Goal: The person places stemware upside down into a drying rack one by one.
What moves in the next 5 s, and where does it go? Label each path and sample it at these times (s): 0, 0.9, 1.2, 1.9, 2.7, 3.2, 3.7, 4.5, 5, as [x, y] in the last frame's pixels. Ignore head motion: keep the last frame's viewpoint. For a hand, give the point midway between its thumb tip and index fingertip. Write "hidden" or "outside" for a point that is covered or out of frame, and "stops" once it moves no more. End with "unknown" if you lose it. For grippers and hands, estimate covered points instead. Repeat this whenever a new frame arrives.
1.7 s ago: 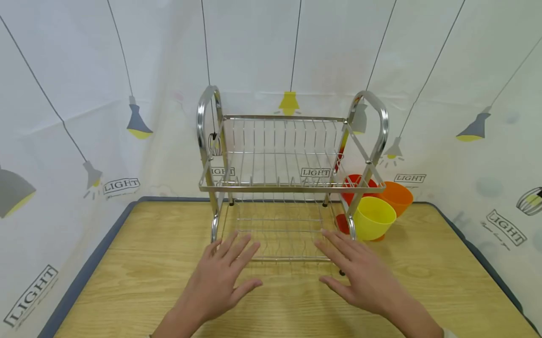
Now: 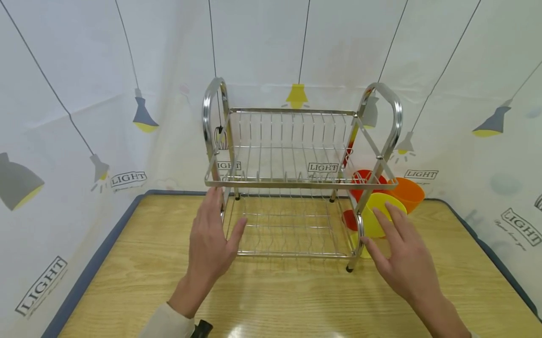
yellow plastic goblet: [377, 218] [377, 218] [377, 218] [377, 218] [378, 218] [389, 217] [393, 220] [396, 225] [389, 225]
left hand: [236, 200] [230, 186] [229, 183] [219, 181] stops
right hand: [364, 223] [393, 210] [393, 211] [382, 211] [388, 211] [399, 209] [402, 210] [401, 211] [396, 212]

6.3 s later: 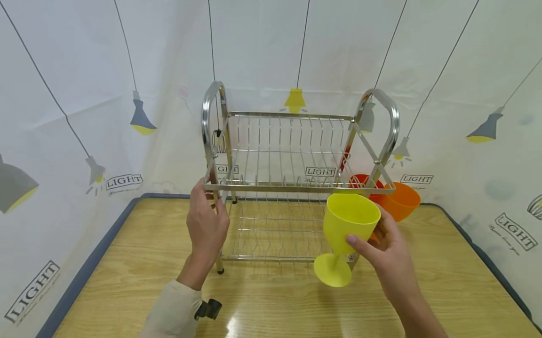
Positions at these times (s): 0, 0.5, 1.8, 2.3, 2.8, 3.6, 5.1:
yellow plastic goblet: [346, 232] [332, 235] [311, 235] [304, 234] [299, 233] [293, 241] [286, 230]
left hand: [217, 187] [219, 188] [253, 211] [263, 218] [271, 219] [281, 224] [276, 221]
right hand: [353, 215] [337, 220] [316, 223] [311, 227] [304, 232] [300, 242] [305, 230]

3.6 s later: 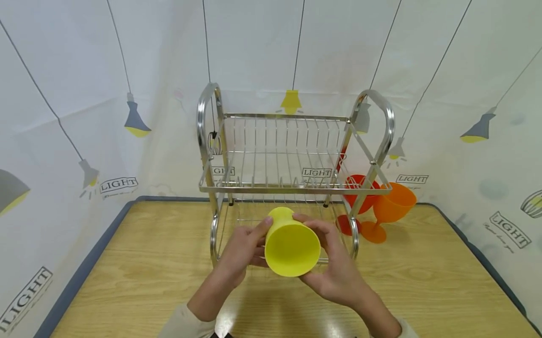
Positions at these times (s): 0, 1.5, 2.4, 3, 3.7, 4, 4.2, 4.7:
yellow plastic goblet: [290, 242] [283, 231] [302, 240] [306, 239] [312, 237] [312, 237] [312, 237] [320, 230]
left hand: [278, 226] [273, 223] [301, 243] [307, 241] [309, 240] [308, 239] [305, 240] [290, 240]
right hand: [297, 243] [302, 231] [306, 238] [303, 238] [308, 238] [309, 241] [311, 242] [321, 237]

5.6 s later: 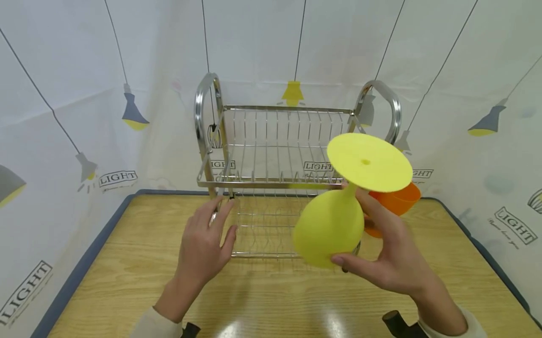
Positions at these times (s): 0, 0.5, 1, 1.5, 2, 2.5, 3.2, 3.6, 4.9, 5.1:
yellow plastic goblet: [336, 216] [351, 205] [362, 187] [366, 170] [374, 150] [371, 128] [363, 122] [349, 124] [339, 135] [338, 138]
left hand: [237, 210] [231, 203] [221, 197] [218, 191] [218, 183] [215, 179] [216, 182] stops
right hand: [334, 219] [347, 210] [357, 195] [363, 176] [371, 155] [368, 136] [357, 129] [345, 129] [338, 139] [337, 142]

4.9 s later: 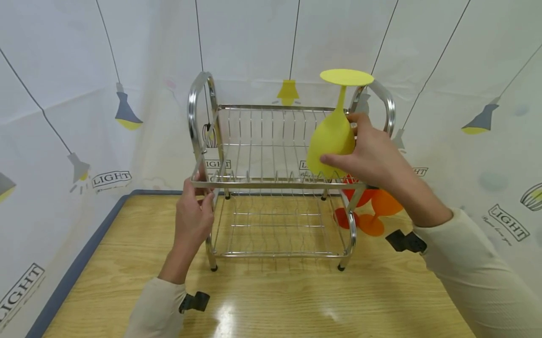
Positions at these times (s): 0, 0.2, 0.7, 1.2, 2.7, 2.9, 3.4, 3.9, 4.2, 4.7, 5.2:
right hand: [333, 138] [332, 141] [332, 143] [333, 140] [370, 165] [373, 169] [376, 184] [375, 194] [378, 198] [388, 201] [398, 199]

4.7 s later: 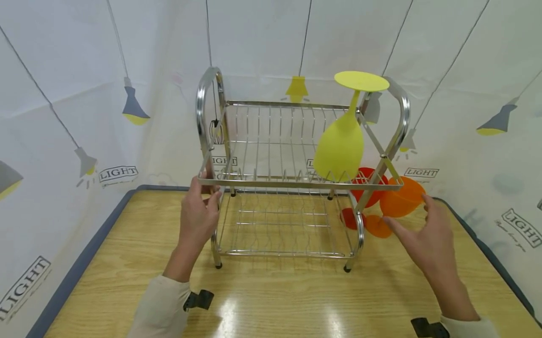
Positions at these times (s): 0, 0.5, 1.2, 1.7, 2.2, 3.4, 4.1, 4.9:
orange plastic goblet: [396, 202] [396, 202] [396, 202] [397, 200] [398, 200] [410, 197] [408, 204] [402, 217]
right hand: [398, 203] [408, 201] [406, 194] [403, 191] [402, 193] [415, 189] [413, 194] [404, 204]

